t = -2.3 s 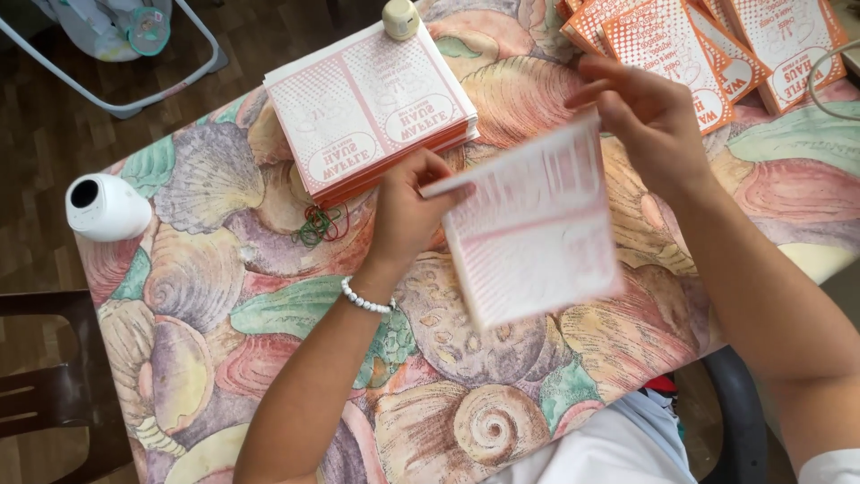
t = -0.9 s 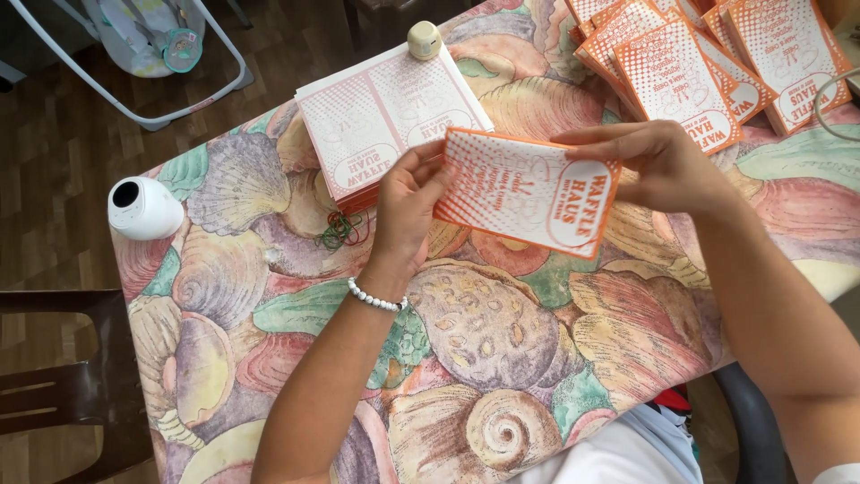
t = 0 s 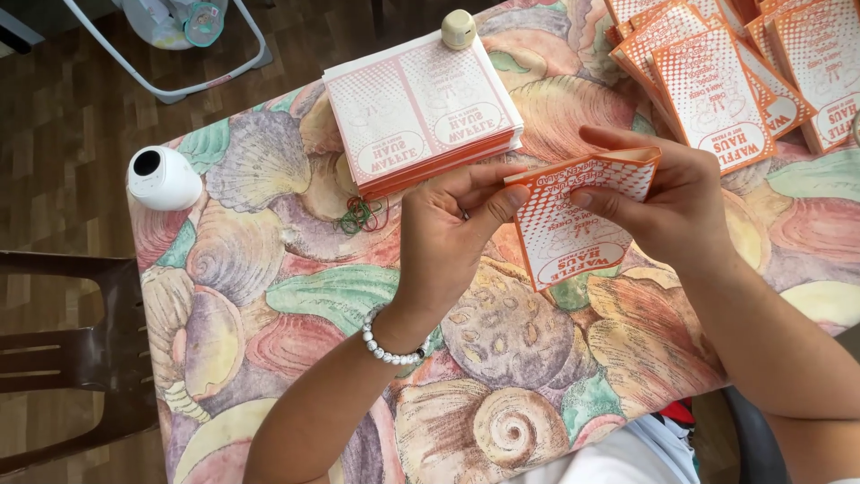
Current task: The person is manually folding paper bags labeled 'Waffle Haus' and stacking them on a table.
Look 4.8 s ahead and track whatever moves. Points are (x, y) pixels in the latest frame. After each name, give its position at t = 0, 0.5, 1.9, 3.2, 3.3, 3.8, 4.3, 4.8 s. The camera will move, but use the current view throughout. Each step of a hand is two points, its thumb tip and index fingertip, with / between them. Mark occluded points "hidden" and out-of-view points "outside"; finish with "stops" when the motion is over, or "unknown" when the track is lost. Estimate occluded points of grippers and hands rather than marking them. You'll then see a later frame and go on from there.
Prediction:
orange and white Waffle Haus paper bag: (580, 215) (571, 218) (555, 223) (547, 221) (542, 224) (548, 224) (551, 216) (547, 212)
left hand: (526, 195)/(524, 169) (522, 195)/(522, 180) (505, 196)/(504, 186) (505, 254)/(511, 221) (505, 255)/(509, 222) (509, 254)/(507, 204) stops
right hand: (577, 200)/(587, 140) (576, 216)/(592, 129) (621, 186)/(635, 167) (523, 271)/(525, 266) (526, 275)/(522, 269) (587, 263)/(559, 257) (607, 255)/(592, 243) (528, 211)/(513, 198)

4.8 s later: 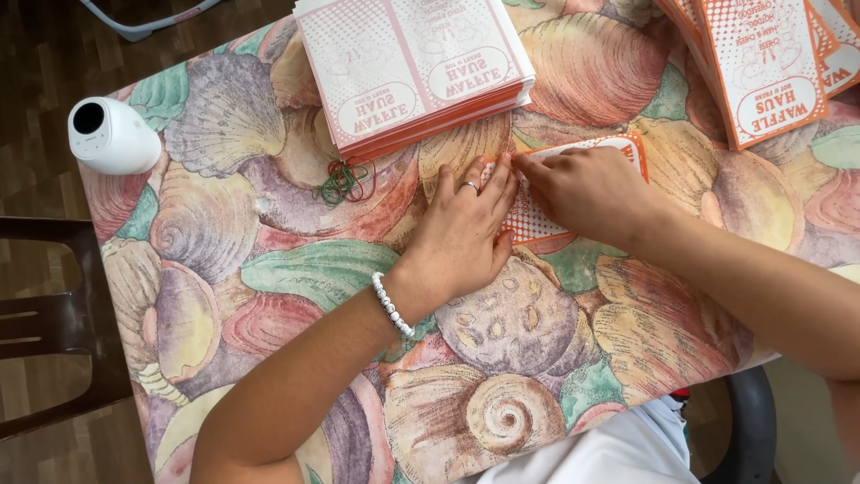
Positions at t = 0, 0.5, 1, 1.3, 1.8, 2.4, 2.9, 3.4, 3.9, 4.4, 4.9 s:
orange and white Waffle Haus paper bag: (564, 188) (559, 185) (562, 193) (572, 195) (586, 200) outside (725, 37) stops
white Waffle Haus printed paper sheets: (413, 65) (413, 65) (413, 65) (413, 65) (413, 65) (413, 65) (394, 34) (383, 40) stops
left hand: (510, 233)/(514, 175) (514, 237)/(514, 172) (517, 234)/(518, 168) (510, 235)/(505, 174) (508, 169)/(494, 166) (397, 144)/(380, 89) (371, 97)/(374, 99) (367, 94)/(315, 73) (355, 89)/(347, 79) (362, 91)/(306, 64) (348, 85)/(344, 90)
right hand: (537, 179)/(521, 163) (608, 225)/(586, 203) (559, 196)/(524, 154) (628, 154)/(606, 148) (587, 152)/(598, 121) outside (419, 89)/(397, 102) (412, 50)/(416, 25) (394, 95)/(393, 91) (396, 74)/(400, 70) (433, 58)/(414, 69)

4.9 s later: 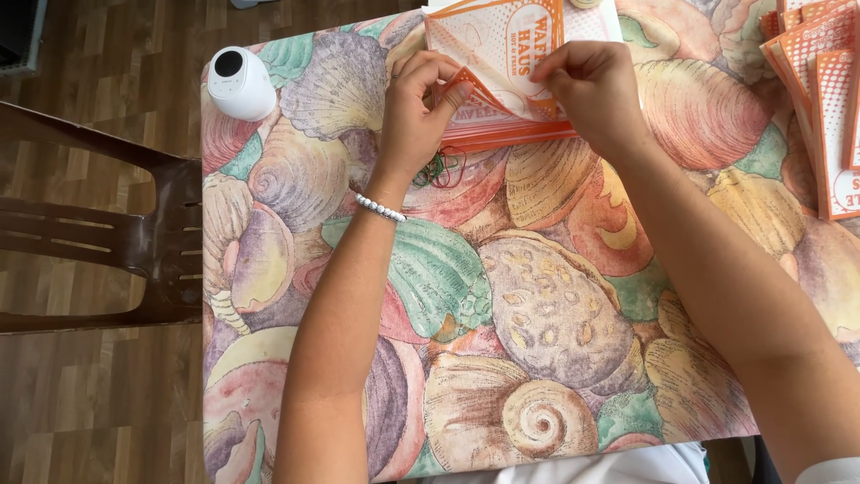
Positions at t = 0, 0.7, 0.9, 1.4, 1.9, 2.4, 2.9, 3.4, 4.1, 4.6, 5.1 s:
white Waffle Haus printed paper sheets: (519, 54) (520, 55) (520, 53) (523, 51) (515, 76) (513, 77) (604, 93) (604, 117) (598, 114) (599, 114) (601, 121)
small cream bottle: (586, 3) (586, 3) (586, 3) (586, 3) (586, 3) outside outside stops
left hand: (474, 84)/(466, 88) (467, 83)/(466, 58) (455, 63)/(429, 51) (480, 109)/(484, 90) (404, 42)/(444, 37) (436, 62)/(441, 45) (495, 94)/(499, 100) (491, 110)/(493, 114) (493, 119)/(491, 138) (496, 124)/(495, 112) (492, 125)/(495, 141)
right hand: (551, 76)/(533, 82) (502, 107)/(514, 95) (508, 95)/(524, 94) (527, 67)/outside (495, 166)/(505, 113) outside (658, 107)/(685, 68) (664, 123)/(717, 52) (661, 131)/(688, 104) (651, 137)/(677, 110) (676, 104)/outside

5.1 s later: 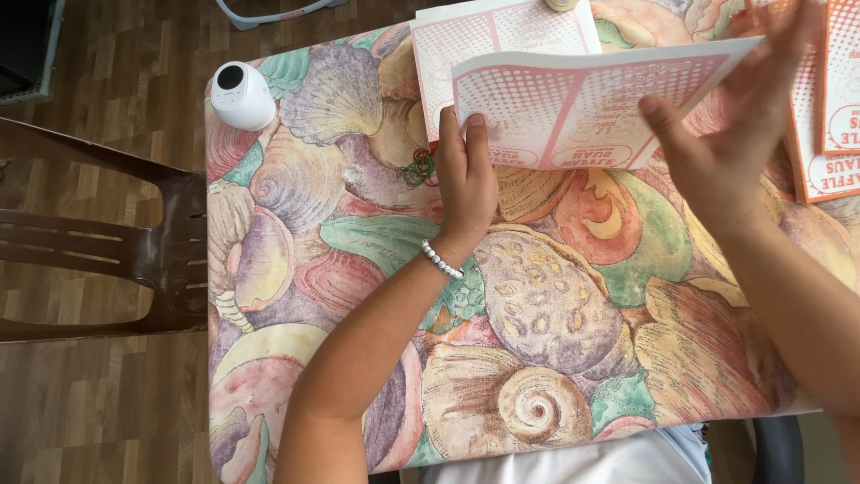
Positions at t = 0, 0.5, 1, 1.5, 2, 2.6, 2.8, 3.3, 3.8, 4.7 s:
white Waffle Haus printed paper sheets: (575, 110) (567, 124) (588, 259) (580, 261) (580, 260) (580, 262) (581, 263) (582, 264) (580, 263) (578, 269)
left hand: (474, 118)/(478, 133) (479, 133)/(482, 156) (485, 197)/(485, 183) (493, 205)/(495, 201) (489, 204)/(488, 211) (510, 205)/(488, 220) (487, 207)/(484, 226) (483, 206)/(481, 235) (503, 221)/(527, 206) (510, 234)/(540, 201)
right hand: (642, 92)/outside (545, 61)/(574, 80) (545, 187)/(547, 186) (542, 200)/(539, 201) (555, 199)/(547, 201) (554, 213)/(540, 208) (549, 213)/(545, 211) (561, 214)/(520, 207) (555, 211)/(552, 216) (614, 211)/(603, 201)

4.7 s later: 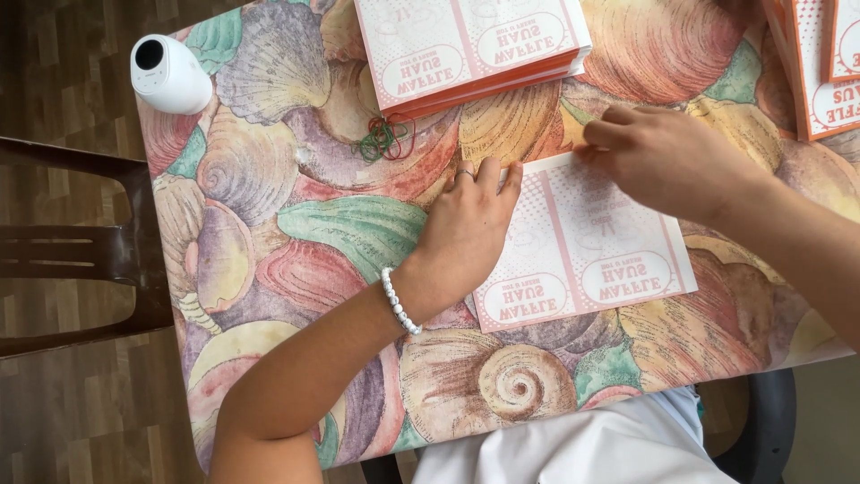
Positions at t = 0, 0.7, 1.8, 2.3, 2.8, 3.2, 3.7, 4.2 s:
white Waffle Haus printed paper sheets: (562, 237) (562, 240) (562, 239) (563, 235) (591, 206) (597, 143) (566, 147) (546, 252)
left hand: (485, 205)/(515, 164) (505, 203)/(522, 170) (470, 205)/(507, 164) (584, 209)/(587, 141) (594, 169)/(589, 157) (507, 155)/(500, 168) (505, 166)/(471, 195) (412, 184)/(404, 172)
right hand: (598, 168)/(586, 157) (659, 157)/(631, 151) (548, 179)/(550, 178) (651, 142)/(630, 149) (715, 90)/(697, 80) outside (446, 98)/(448, 111) (449, 159)/(436, 153)

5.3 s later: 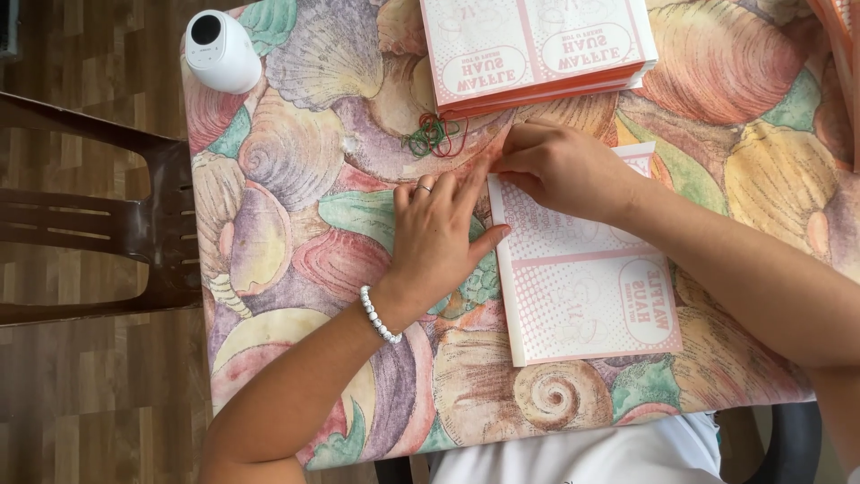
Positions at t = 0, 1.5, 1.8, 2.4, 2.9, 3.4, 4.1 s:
left hand: (508, 228)/(484, 159) (505, 232)/(486, 179) (508, 226)/(518, 160) (508, 229)/(521, 172) (512, 226)/(531, 169) (515, 208)/(543, 170) (528, 195)/(571, 166)
right hand: (503, 178)/(498, 172) (525, 184)/(522, 188) (527, 184)/(524, 184) (596, 180)/(593, 180) (595, 183)/(578, 176) (639, 176)/(620, 171) (648, 185)/(610, 160)

